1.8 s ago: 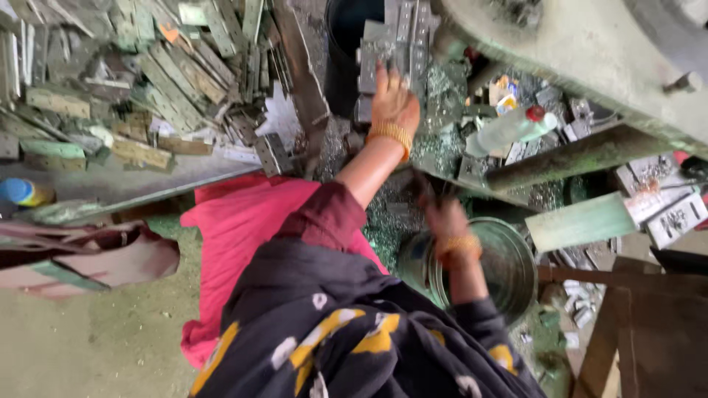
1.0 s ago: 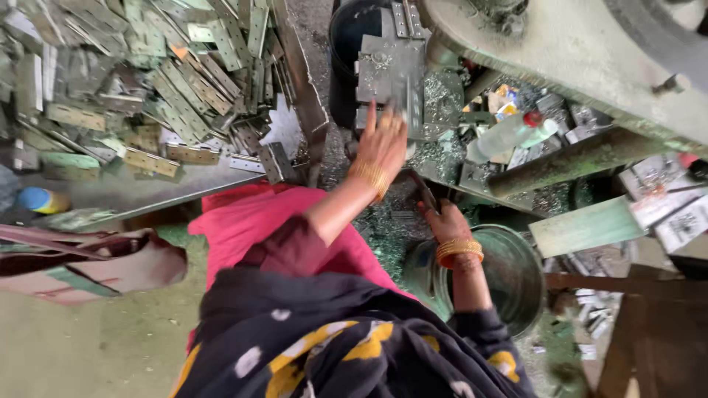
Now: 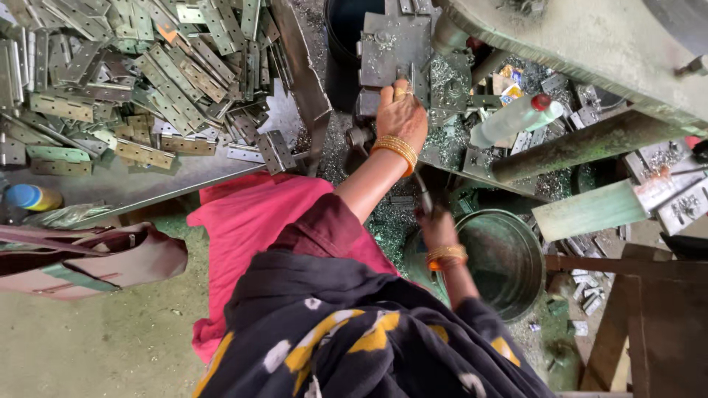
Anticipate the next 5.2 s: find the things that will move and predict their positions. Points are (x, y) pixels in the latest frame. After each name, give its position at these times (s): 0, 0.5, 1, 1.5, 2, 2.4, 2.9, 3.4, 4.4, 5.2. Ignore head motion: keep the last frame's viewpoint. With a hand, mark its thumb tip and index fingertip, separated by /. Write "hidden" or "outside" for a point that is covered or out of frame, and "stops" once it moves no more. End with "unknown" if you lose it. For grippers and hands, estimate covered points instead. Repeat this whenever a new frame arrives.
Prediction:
bent metal lever handle: (423, 193) (421, 192) (426, 189) (426, 174) (430, 169) (425, 187) (416, 183) (416, 182) (423, 187) (424, 170)
steel hinge with holes: (415, 94) (412, 84) (413, 68) (406, 58) (403, 52) (404, 45) stops
dark steel hinge: (275, 151) (275, 151) (275, 151) (275, 151) (275, 151) (275, 151) (266, 150) (301, 137) (407, 98) (409, 77)
left hand: (412, 116)/(404, 121) (408, 108)/(403, 107) (407, 102)/(402, 100) (402, 94)/(398, 88) (411, 84)/(410, 68) (371, 127)/(374, 98) (290, 160)/(285, 161) (249, 163)/(251, 164) (412, 117)/(402, 106) (406, 108)/(400, 109)
right hand: (420, 204)/(425, 206) (425, 211)/(430, 208) (423, 211)/(429, 211) (427, 201)/(438, 203) (434, 189)/(448, 189) (421, 211)/(431, 213) (417, 208)/(429, 213) (413, 205)/(424, 204) (417, 205)/(430, 203) (425, 204)/(430, 207)

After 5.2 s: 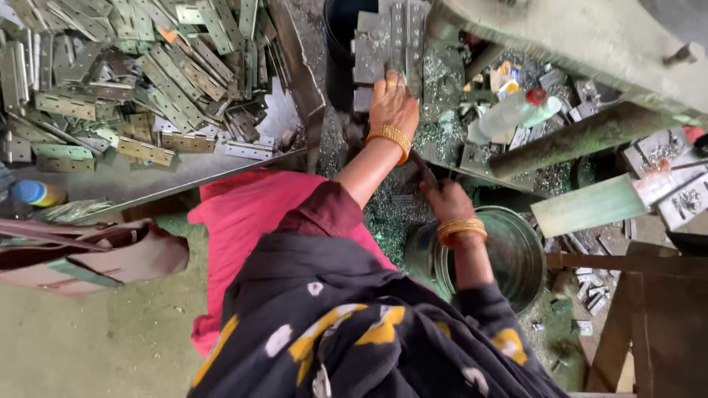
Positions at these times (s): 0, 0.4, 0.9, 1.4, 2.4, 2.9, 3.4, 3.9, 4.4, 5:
bent metal lever handle: (423, 169) (425, 172) (417, 189) (427, 175) (424, 178) (422, 189) (427, 173) (422, 189) (419, 183) (423, 181)
dark steel hinge: (405, 77) (405, 60) (406, 47) (409, 115) (409, 80) (405, 94) (406, 62) (409, 50) (408, 42) (408, 42)
left hand: (403, 108)/(398, 109) (406, 97)/(399, 101) (408, 81)/(402, 77) (402, 132)/(410, 121) (407, 114)/(401, 113) (407, 117)/(403, 113) (400, 107)/(400, 94) (414, 87)/(405, 77) (303, 135)/(300, 116) (244, 130)/(235, 129)
right hand: (424, 203)/(430, 205) (423, 202)/(429, 207) (425, 203)/(432, 202) (426, 191)/(429, 190) (422, 198)/(431, 199) (427, 209)/(427, 209) (429, 206)/(430, 209) (428, 204)/(432, 205) stops

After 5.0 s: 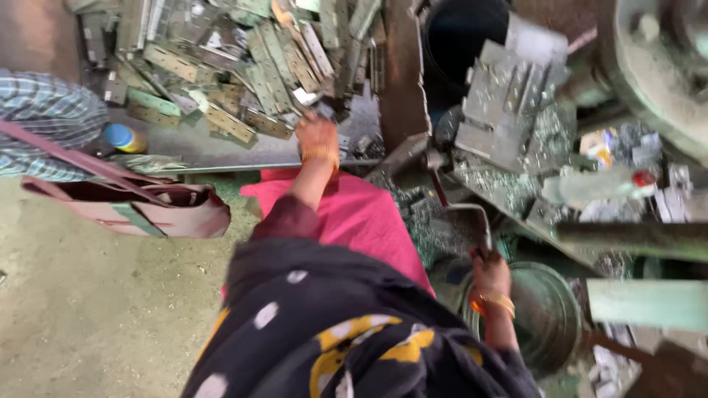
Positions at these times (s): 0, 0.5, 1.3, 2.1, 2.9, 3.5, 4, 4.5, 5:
bent metal lever handle: (485, 224) (518, 199) (518, 199) (519, 200) (483, 227) (492, 225) (474, 231) (500, 216) (500, 225)
grey steel hinge: (319, 114) (350, 140) (442, 175) (500, 149) (511, 129) (519, 106) (518, 85) (503, 163) (501, 151)
left hand: (318, 120)/(309, 117) (351, 157)/(349, 145) (446, 183)/(439, 177) (494, 143)/(495, 129) (503, 154)/(494, 149) (508, 139)/(504, 126) (507, 124)/(502, 112) (492, 175)/(504, 167) (493, 172)/(488, 160)
right hand: (477, 249)/(487, 250) (423, 207)/(436, 180) (442, 206)/(444, 185) (523, 212)/(559, 190) (479, 254)/(483, 253) (486, 249)/(489, 253) (474, 249)/(480, 247) (515, 235)/(529, 222) (501, 242)/(519, 226)

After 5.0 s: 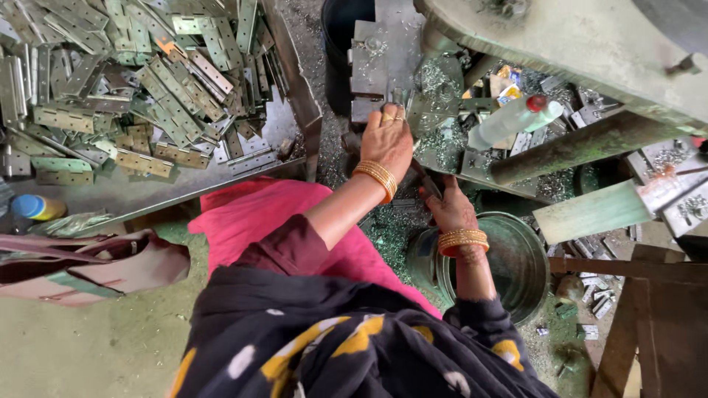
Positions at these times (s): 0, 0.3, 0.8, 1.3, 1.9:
bent metal lever handle: (424, 177) (425, 175) (422, 192) (417, 184) (420, 194)
grey steel hinge: (403, 111) (406, 103) (406, 92) (401, 77) (397, 64)
left hand: (401, 131)/(396, 121) (408, 119)/(401, 121) (398, 118)/(394, 117) (397, 109)/(391, 112) (396, 97)/(391, 94)
right hand: (427, 191)/(440, 173) (424, 186)/(438, 170) (419, 210)/(426, 209) (416, 206)/(427, 208) (424, 212)/(432, 208)

